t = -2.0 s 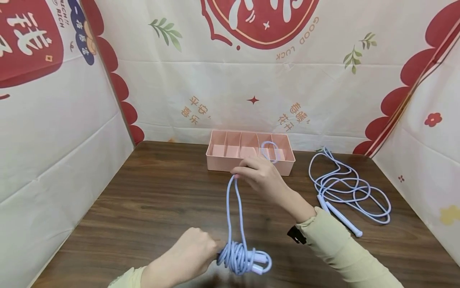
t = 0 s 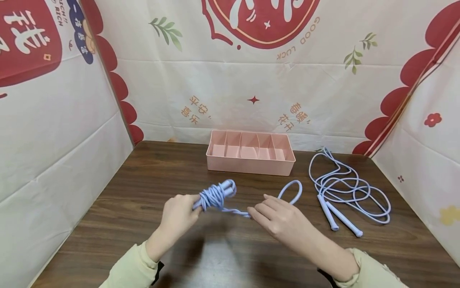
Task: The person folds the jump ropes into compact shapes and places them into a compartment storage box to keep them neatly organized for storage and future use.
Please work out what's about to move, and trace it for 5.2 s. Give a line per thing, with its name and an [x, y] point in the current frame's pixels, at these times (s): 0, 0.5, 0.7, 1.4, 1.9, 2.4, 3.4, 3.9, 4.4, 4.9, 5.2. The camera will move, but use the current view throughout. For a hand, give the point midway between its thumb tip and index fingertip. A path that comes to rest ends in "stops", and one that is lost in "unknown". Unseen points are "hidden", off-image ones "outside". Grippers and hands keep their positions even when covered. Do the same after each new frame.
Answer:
light blue jump rope: [213, 197] [243, 246] [244, 242] [229, 207] [222, 200] [221, 199] [224, 201] [223, 193] [218, 194] [222, 196] [225, 197]
left hand: [206, 209] [235, 247] [241, 241] [232, 218] [227, 212] [226, 211] [229, 214] [228, 207] [224, 208] [225, 212] [225, 215]
right hand: [259, 210] [252, 209] [250, 211] [255, 216] [255, 225] [234, 247] [245, 219] [243, 181] [238, 184] [239, 189] [241, 190]

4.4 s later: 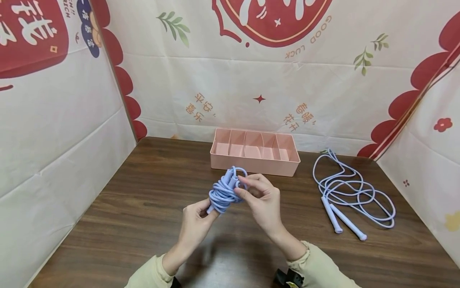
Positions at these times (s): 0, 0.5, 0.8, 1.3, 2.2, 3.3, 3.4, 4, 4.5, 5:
light blue jump rope: [224, 194] [228, 196] [231, 197] [233, 194] [229, 195] [235, 193] [234, 193] [234, 198] [233, 195] [231, 196]
left hand: [230, 208] [230, 212] [230, 215] [234, 212] [234, 207] [239, 208] [239, 209] [234, 213] [236, 210] [236, 210]
right hand: [245, 185] [245, 189] [247, 190] [251, 184] [243, 192] [253, 185] [253, 187] [254, 190] [252, 193] [245, 192]

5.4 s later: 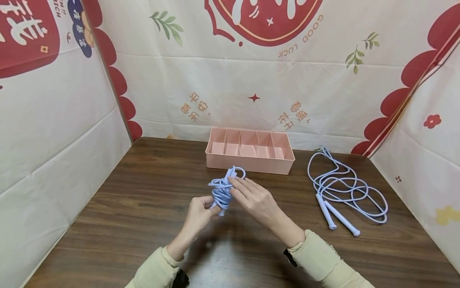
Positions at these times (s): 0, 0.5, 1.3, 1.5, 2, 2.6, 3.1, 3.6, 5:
light blue jump rope: [222, 192] [217, 186] [216, 183] [219, 179] [225, 184] [234, 171] [245, 154] [249, 145] [252, 147]
left hand: [230, 205] [224, 199] [222, 199] [224, 195] [230, 200] [238, 186] [249, 166] [255, 149] [260, 132]
right hand: [241, 192] [232, 206] [217, 218] [220, 208] [255, 184] [265, 189] [278, 199] [282, 208] [283, 214]

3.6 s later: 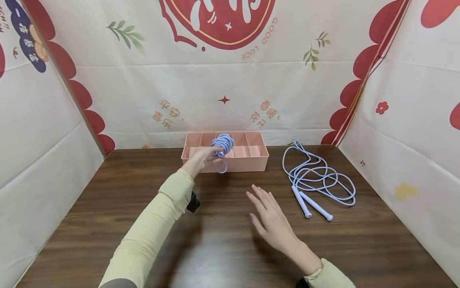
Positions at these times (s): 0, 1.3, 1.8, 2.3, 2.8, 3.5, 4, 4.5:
light blue jump rope: [222, 146] [227, 148] [232, 151] [223, 147] [224, 150] stops
left hand: [229, 149] [233, 133] [245, 147] [243, 159] [242, 166] [244, 163] [240, 158] [228, 151]
right hand: [257, 203] [258, 208] [253, 212] [247, 216] [246, 216] [242, 218] [244, 217] [256, 206]

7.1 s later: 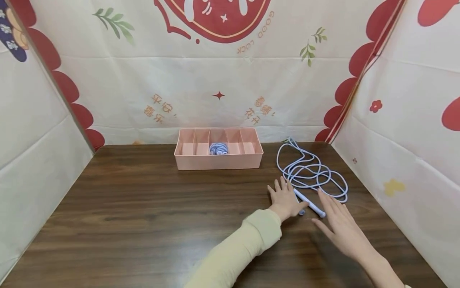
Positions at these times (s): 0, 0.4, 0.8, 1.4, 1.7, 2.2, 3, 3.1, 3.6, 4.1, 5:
light blue jump rope: [309, 176] [309, 176] [309, 176] [310, 176] [305, 177] [300, 179] [296, 182] [295, 184] [280, 204] [267, 209] [266, 209]
left hand: [308, 191] [317, 193] [319, 197] [295, 190] [285, 189] [279, 188] [275, 197] [273, 200] [269, 214] [257, 220] [256, 220]
right hand: [323, 205] [327, 208] [328, 210] [328, 214] [328, 215] [321, 214] [317, 210] [314, 207] [278, 185] [265, 184] [264, 175]

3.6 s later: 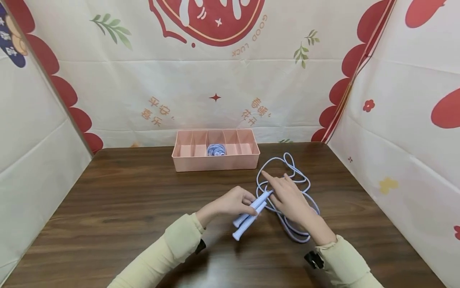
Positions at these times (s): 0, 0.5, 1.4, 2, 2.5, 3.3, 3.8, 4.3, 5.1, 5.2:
light blue jump rope: [275, 202] [262, 206] [261, 206] [258, 205] [254, 207] [252, 208] [252, 208] [250, 206] [247, 177] [240, 172]
left hand: [265, 213] [253, 218] [252, 218] [249, 215] [241, 221] [238, 223] [238, 227] [232, 230] [197, 196] [194, 171]
right hand: [274, 184] [261, 183] [260, 174] [259, 173] [256, 187] [251, 185] [253, 180] [255, 186] [257, 161] [249, 164]

